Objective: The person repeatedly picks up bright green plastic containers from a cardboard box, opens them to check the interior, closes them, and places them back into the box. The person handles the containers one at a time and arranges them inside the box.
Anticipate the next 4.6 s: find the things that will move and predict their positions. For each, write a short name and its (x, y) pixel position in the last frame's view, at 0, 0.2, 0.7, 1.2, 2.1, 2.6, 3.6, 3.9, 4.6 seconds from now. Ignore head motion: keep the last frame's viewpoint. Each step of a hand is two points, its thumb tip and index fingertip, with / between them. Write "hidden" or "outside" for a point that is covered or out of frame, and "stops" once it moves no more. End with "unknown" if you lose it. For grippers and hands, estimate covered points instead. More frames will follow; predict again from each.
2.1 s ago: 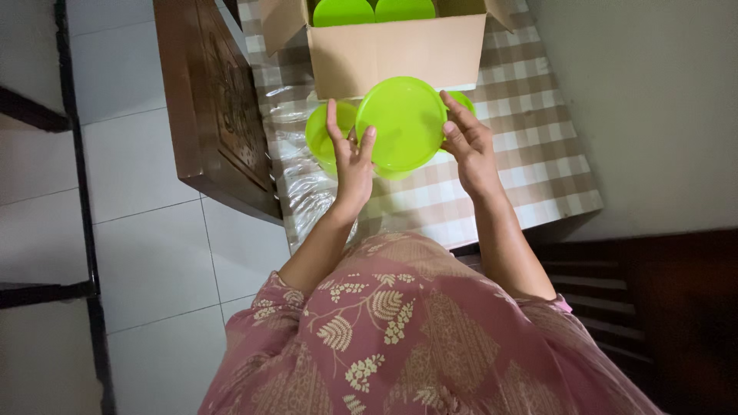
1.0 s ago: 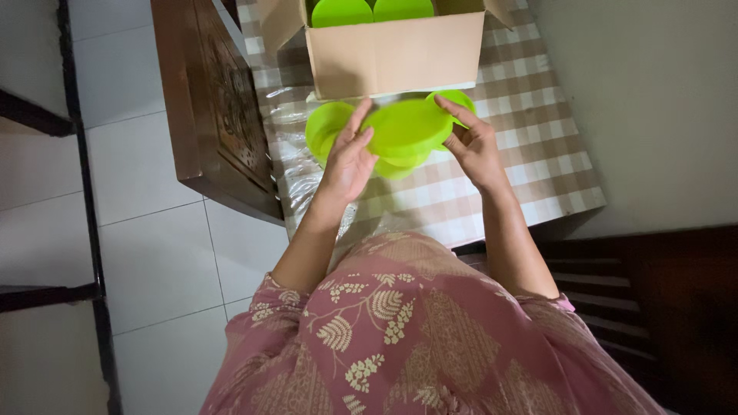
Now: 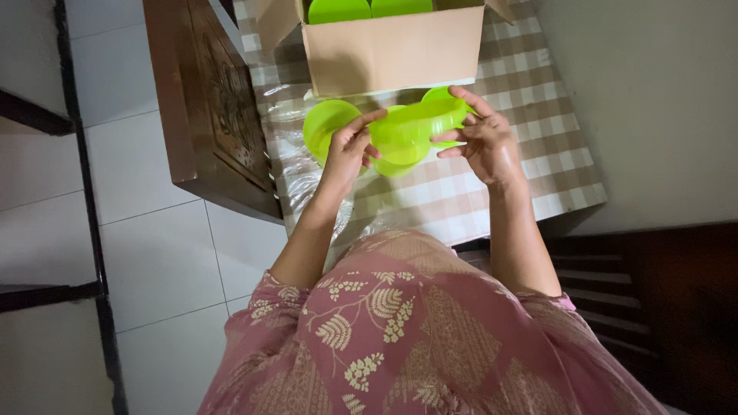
green plastic lid: (417, 120) (418, 114) (411, 118) (409, 129) (409, 138) (438, 111) (480, 118) (477, 105) (476, 107)
translucent green plastic container: (399, 148) (399, 148) (399, 148) (399, 148) (402, 121) hidden hidden hidden (385, 107)
left hand: (371, 128)/(384, 112) (380, 137)/(386, 129) (379, 137)/(370, 117) (383, 156)/(372, 130) (389, 173)/(376, 140) (388, 151)/(377, 108) (375, 121)/(368, 80) (359, 111)/(358, 78) (385, 159)/(342, 68)
right hand: (464, 130)/(455, 96) (456, 113)/(447, 101) (447, 118)/(451, 105) (443, 128)/(443, 117) (436, 135)/(439, 127) (468, 110)/(473, 95) (504, 119)/(507, 83) (499, 108)/(499, 70) (492, 100)/(478, 66)

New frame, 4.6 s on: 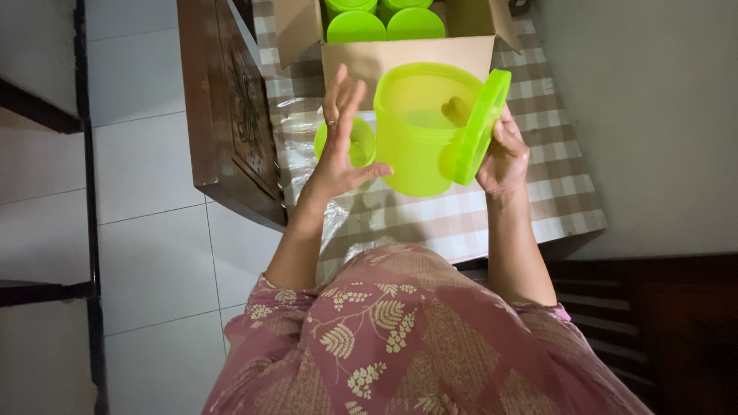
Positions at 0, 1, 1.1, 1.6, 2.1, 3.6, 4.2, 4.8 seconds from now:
green plastic lid: (483, 127) (496, 85) (492, 85) (467, 88) (476, 94) (499, 76) (470, 64) (479, 72)
translucent green plastic container: (424, 127) (399, 89) (402, 88) (394, 69) (393, 81) (450, 116) (433, 126) (434, 133)
left hand: (395, 172)/(360, 85) (335, 109)/(352, 97) (339, 111)/(355, 99) (351, 118)/(371, 105) (358, 119)/(357, 104) (409, 164)/(417, 156) (390, 134)/(357, 81) (369, 161)/(424, 135)
right hand: (499, 121)/(486, 88) (516, 110)/(524, 96) (503, 109)/(515, 99) (471, 126)/(488, 121) (484, 120)/(493, 119) (494, 99)/(508, 100) (476, 105)/(491, 105) (495, 106)/(498, 108)

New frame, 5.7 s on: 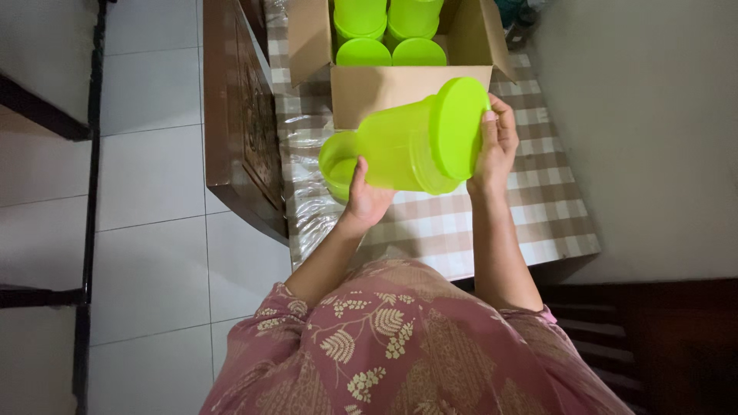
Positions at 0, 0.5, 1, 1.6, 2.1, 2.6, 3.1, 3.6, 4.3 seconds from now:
green plastic lid: (460, 128) (447, 135) (448, 133) (452, 133) (451, 133) (437, 135) (446, 144) (449, 137) (444, 49)
translucent green plastic container: (404, 146) (404, 142) (404, 140) (404, 138) (403, 136) (392, 137) (404, 142) (407, 138) (394, 61)
left hand: (358, 158)/(392, 138) (368, 158)/(389, 139) (375, 156)/(365, 127) (373, 155)/(369, 127) (381, 158)/(366, 118) (356, 144)/(380, 128) (382, 169)/(361, 118) (385, 167)/(364, 117) (357, 90)/(337, 64)
right hand: (489, 111)/(482, 97) (461, 117)/(451, 106) (449, 157)/(458, 86) (439, 176)/(453, 108) (445, 172)/(459, 96) (436, 198)/(463, 95) (459, 149)/(455, 99) (448, 155)/(452, 94) (482, 83)/(456, 55)

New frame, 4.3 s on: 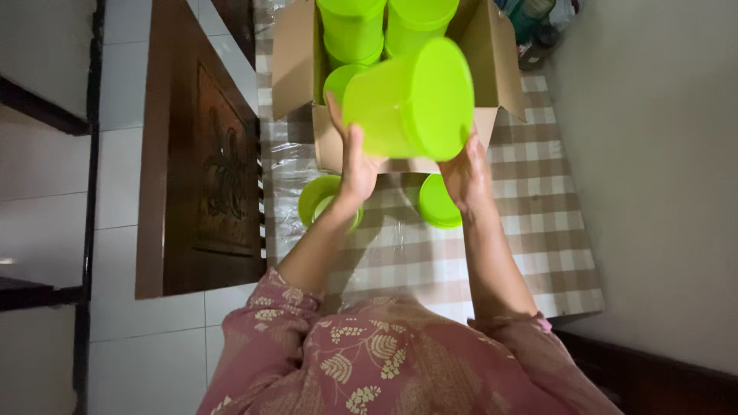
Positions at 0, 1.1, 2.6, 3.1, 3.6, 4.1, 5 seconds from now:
green plastic lid: (442, 98) (432, 30) (435, 55) (447, 110) stops
translucent green plastic container: (390, 107) (424, 65) (425, 88) (441, 127) stops
translucent green plastic container: (324, 203) (324, 203) (324, 203) (345, 209) (398, 214) (409, 207) (408, 218)
green plastic lid: (441, 198) (441, 198) (441, 198) (441, 198) (441, 198) (441, 198) (458, 193)
left hand: (352, 130)/(335, 99) (386, 91)/(383, 58) (392, 111)/(387, 73) (340, 183)/(330, 154) (370, 196)/(374, 175) (395, 191)/(389, 171) (383, 211)/(386, 183)
right hand: (477, 135)/(455, 99) (455, 63)/(473, 35) (445, 88)/(474, 60) (425, 146)/(446, 113) (418, 178)/(434, 145) (427, 200)/(441, 173) (447, 229)/(443, 214)

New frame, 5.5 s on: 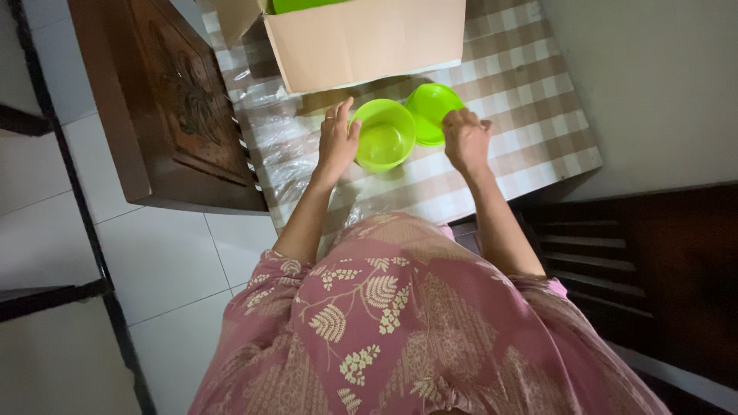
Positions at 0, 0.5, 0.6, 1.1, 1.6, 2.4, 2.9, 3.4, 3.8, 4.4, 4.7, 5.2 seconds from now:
translucent green plastic container: (382, 135) (384, 137) (384, 137) (377, 82) (349, 46) (355, 37) (365, 36) (376, 47) (373, 41) (369, 45) (371, 51) (375, 60)
green plastic lid: (436, 108) (451, 88) (449, 91) (472, 50) (453, 40) (465, 38) (458, 38) (442, 47) (439, 22) (444, 36) (434, 48) (430, 61)
left hand: (358, 122)/(349, 98) (368, 154)/(353, 113) (376, 183)/(380, 146) (337, 107)/(342, 97) (306, 97)/(324, 76) (306, 93)/(311, 70) (312, 82)/(310, 60) (318, 80)/(312, 54) (326, 79)/(315, 51) (317, 91)/(313, 51) (337, 95)/(322, 46) (329, 76)/(337, 35)
right hand: (447, 125)/(445, 124) (463, 119)/(467, 111) (457, 119)/(463, 110) (478, 85)/(482, 84) (494, 84)/(493, 71) (495, 89)/(492, 70) (478, 94)/(480, 73) (456, 99)/(460, 86) (443, 97)/(450, 88) (441, 112)/(449, 106) (430, 123)/(437, 116) (428, 131)/(439, 128)

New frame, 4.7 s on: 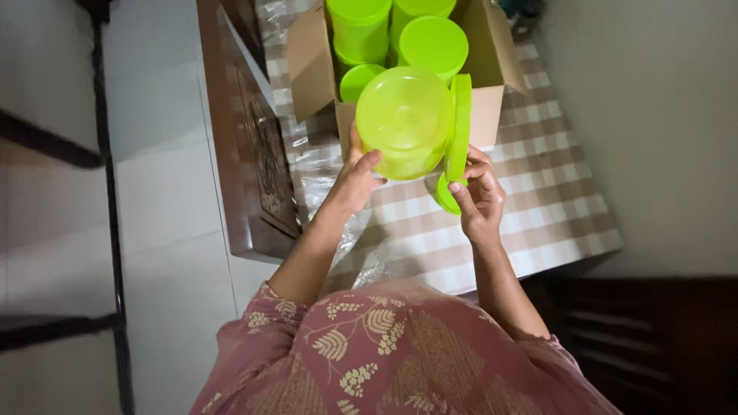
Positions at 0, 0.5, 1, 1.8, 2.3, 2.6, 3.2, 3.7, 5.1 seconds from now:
translucent green plastic container: (404, 122) (407, 129) (395, 125) (399, 115) (379, 117) (387, 118) (383, 111) (414, 124) (405, 122)
green plastic lid: (459, 128) (459, 138) (447, 126) (465, 120) (463, 109) (445, 115) (485, 102) (488, 121) (480, 126)
left hand: (375, 154)/(364, 115) (370, 139)/(378, 109) (354, 140)/(364, 119) (350, 147)/(336, 114) (363, 151)/(358, 138) (377, 159)/(373, 143) (356, 150)/(355, 138) (364, 159)/(381, 144) (380, 162)/(377, 140)
right hand: (450, 182)/(456, 177) (448, 189)/(457, 187) (445, 180)/(451, 177) (467, 174)/(476, 165) (473, 153)/(481, 145) (445, 160)/(452, 152) (529, 134)/(518, 126) (500, 133)/(480, 117) (520, 139)/(468, 107)

